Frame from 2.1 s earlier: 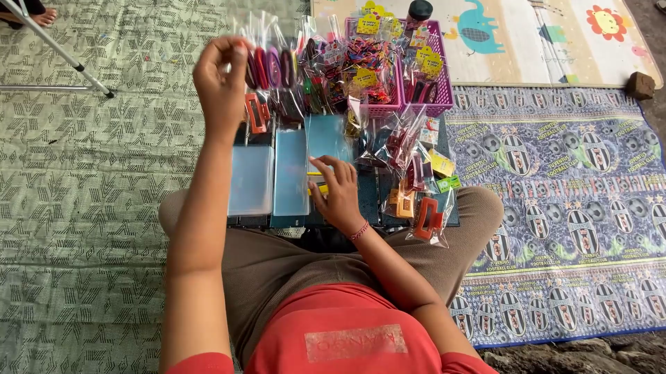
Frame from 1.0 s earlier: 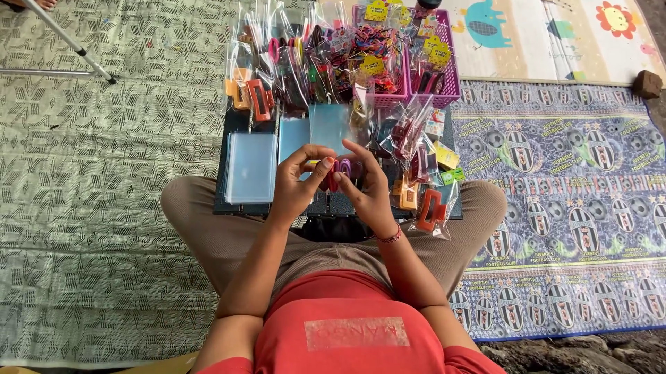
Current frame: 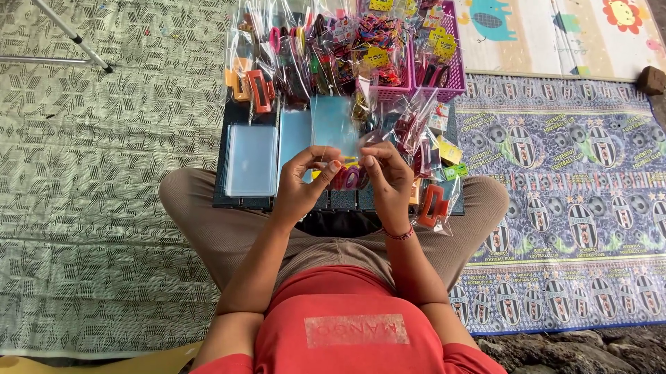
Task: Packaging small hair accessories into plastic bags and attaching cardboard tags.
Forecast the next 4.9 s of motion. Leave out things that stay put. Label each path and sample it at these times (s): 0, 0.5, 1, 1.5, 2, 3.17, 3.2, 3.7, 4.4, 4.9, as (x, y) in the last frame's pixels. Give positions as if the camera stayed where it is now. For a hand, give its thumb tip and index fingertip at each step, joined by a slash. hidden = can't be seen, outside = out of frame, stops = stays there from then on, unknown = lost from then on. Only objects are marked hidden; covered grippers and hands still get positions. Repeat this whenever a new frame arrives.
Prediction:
clear bag of red and purple hair ties: (349, 173) (347, 176) (348, 167) (350, 162) (350, 176) (346, 183) (346, 183) (344, 189) (366, 194) (367, 200)
yellow cardboard tag: (450, 151) (450, 151) (450, 151) (450, 151) (450, 151) (449, 149) (448, 149) (460, 139) (385, 170) (387, 176)
left hand: (341, 164)/(340, 156) (326, 151)/(318, 146) (335, 157)/(336, 139) (333, 158)/(335, 155) (345, 163)/(344, 150) (336, 158)/(337, 157) (336, 158)/(338, 157) (337, 160)/(332, 146) (369, 174)/(369, 179) (367, 175)/(367, 189)
right hand: (367, 156)/(361, 149) (376, 151)/(394, 126) (369, 153)/(371, 132) (372, 151)/(367, 147) (375, 152)/(370, 149) (451, 156)/(456, 147) (452, 155)/(456, 146) (470, 146)/(470, 145) (392, 176)/(389, 165) (385, 179)/(387, 160)

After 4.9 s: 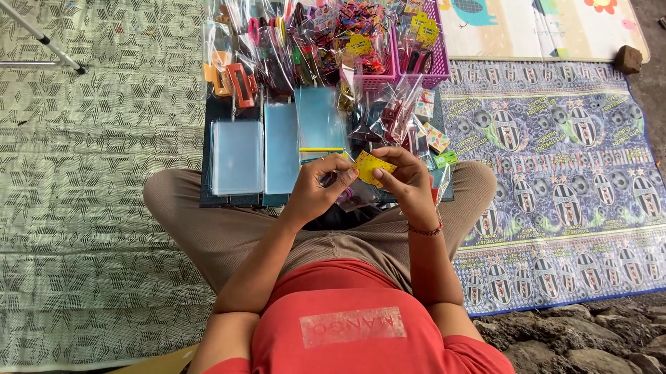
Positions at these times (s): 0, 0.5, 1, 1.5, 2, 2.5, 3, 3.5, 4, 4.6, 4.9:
clear bag of red and purple hair ties: (355, 193) (352, 199) (345, 202) (351, 180) (355, 183) (352, 186) (353, 188) (355, 183) stops
yellow cardboard tag: (374, 168) (370, 170) (366, 170) (377, 163) (368, 162) (366, 164) (363, 163) (359, 158) stops
left hand: (354, 168)/(355, 182) (355, 170)/(355, 185) (351, 170)/(354, 183) (358, 171)/(347, 138) (350, 164)/(356, 159) (349, 160)/(353, 157) (355, 169)/(355, 161) (349, 164)/(347, 156) (343, 161)/(342, 159) (343, 158)/(345, 163) (341, 158)/(342, 166)
right hand: (373, 171)/(374, 152) (375, 177)/(380, 153) (373, 180)/(368, 169) (382, 162)/(380, 156) (374, 160)/(375, 150) (369, 164)/(368, 151) (368, 163)/(367, 145) (373, 158)/(372, 161) (373, 158)/(372, 157) (366, 162)/(370, 154) (363, 164)/(368, 156)

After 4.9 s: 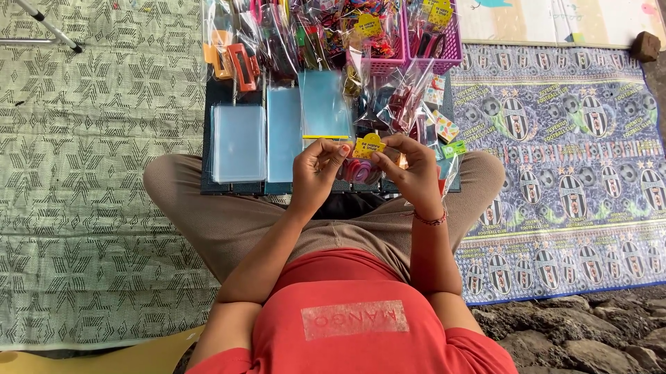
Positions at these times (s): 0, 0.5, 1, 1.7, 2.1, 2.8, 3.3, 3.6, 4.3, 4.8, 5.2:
clear bag of red and purple hair ties: (359, 169) (348, 163) (316, 153) (316, 158) (334, 169) (335, 175) (333, 159) (353, 123) (437, 27) (429, 40) (429, 40)
yellow cardboard tag: (368, 146) (352, 137) (314, 124) (319, 129) (350, 148) (349, 156) (334, 130) (364, 94) outside (461, 6) (461, 21)
yellow and black stapler: (323, 140) (323, 140) (343, 136) (368, 130) (354, 138) (354, 151) (376, 129) (408, 105) (482, 19) (476, 16) (370, 112)
left hand: (346, 148)/(346, 157) (344, 148)/(333, 150) (308, 135)/(293, 137) (311, 140)/(299, 131) (339, 154)/(338, 149) (339, 155)/(343, 153) (323, 141)/(321, 138) (329, 141)/(321, 119) (324, 149)/(317, 125) (326, 149)/(322, 130) (310, 135)/(320, 158)
right hand: (368, 155)/(373, 147) (370, 136)/(365, 131) (315, 162)/(325, 144) (378, 119)/(358, 114) (350, 136)/(353, 131) (350, 138)/(362, 146) (353, 135)/(353, 134) (382, 111)/(383, 110) (469, 13)/(470, 14) (459, 0)/outside (362, 117)/(355, 106)

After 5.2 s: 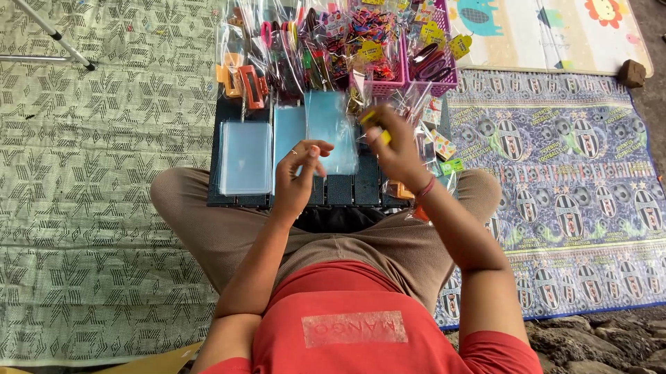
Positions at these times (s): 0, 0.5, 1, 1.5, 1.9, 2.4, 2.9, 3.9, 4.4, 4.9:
yellow and black stapler: (376, 127) (339, 188) (338, 187) (338, 186) (348, 181) stops
clear bag of pink and yellow hair ties: (278, 32) (278, 32) (278, 32) (278, 32) (278, 32) (278, 32) (278, 32) (278, 32) (282, 30) (285, 5)
left hand: (318, 148)/(327, 170) (292, 160)/(308, 190) (296, 166)/(297, 194) (307, 137)/(305, 125) (317, 112)/(316, 104) (306, 67)/(310, 60) (286, 58)/(262, 26) (259, 13)/(247, 1) (256, 24)/(260, 27) outside
right hand: (367, 131)/(360, 121) (326, 192)/(331, 175) (325, 193)/(333, 175) (325, 193)/(332, 174) (325, 192)/(333, 173) (327, 186)/(331, 167) (328, 184)/(332, 166) (333, 179)/(335, 164) stops

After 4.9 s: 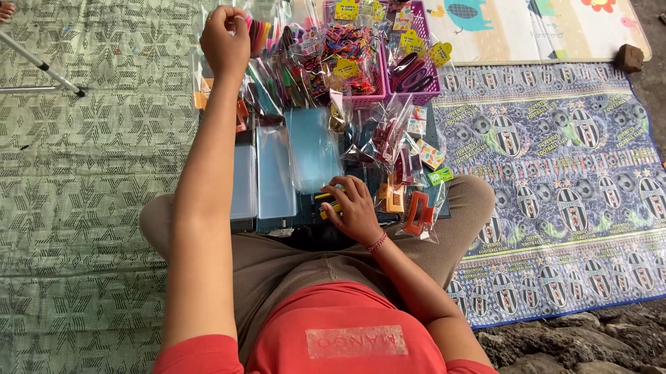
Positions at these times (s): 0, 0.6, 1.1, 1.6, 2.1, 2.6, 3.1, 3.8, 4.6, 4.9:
clear bag of pink and yellow hair ties: (256, 35) (300, 169) (312, 193) (327, 203) (326, 210) (323, 214) (323, 216) (325, 217) (327, 219) (300, 213)
left hand: (238, 20)/(243, 19) (282, 139)/(289, 138) (320, 188)/(314, 172) (317, 185)/(329, 179) (311, 189)/(323, 186) (301, 191)/(310, 188) (308, 204)/(312, 191) (312, 210)/(315, 202) (321, 203)/(323, 200) (292, 193)/(293, 194)
right hand: (322, 202)/(323, 187) (322, 193)/(351, 155) (324, 198)/(337, 160) (342, 185)/(342, 173) (353, 180)/(345, 183) (348, 182)/(341, 184) (344, 193)/(341, 180) (344, 200)/(340, 192) (346, 193)/(340, 190) (336, 205)/(329, 185)

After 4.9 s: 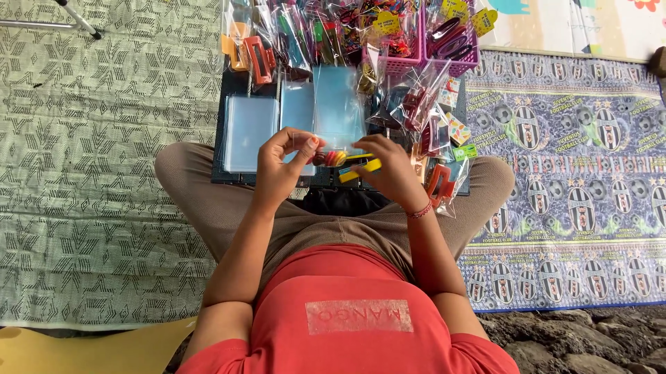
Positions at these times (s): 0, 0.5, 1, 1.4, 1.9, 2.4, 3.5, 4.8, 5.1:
yellow and black stapler: (359, 166) (358, 157) (387, 150) (386, 153) (361, 169) (456, 104) (482, 122) stops
clear bag of pink and yellow hair ties: (328, 157) (321, 159) (337, 175) (335, 182) (334, 177) (322, 161) (320, 173) stops
left hand: (317, 142)/(317, 144) (309, 139)/(311, 139) (338, 159)/(340, 157) (335, 156)/(339, 156) (338, 162)/(343, 158) (312, 148)/(318, 147) (307, 152)/(314, 147) stops
right hand: (356, 165)/(351, 144) (345, 168)/(350, 142) (358, 159)/(363, 137) (362, 155)/(364, 143) (357, 152)/(363, 159) (441, 101)/(442, 95) (464, 127)/(469, 123) (470, 123)/(477, 120) (469, 124)/(478, 121)

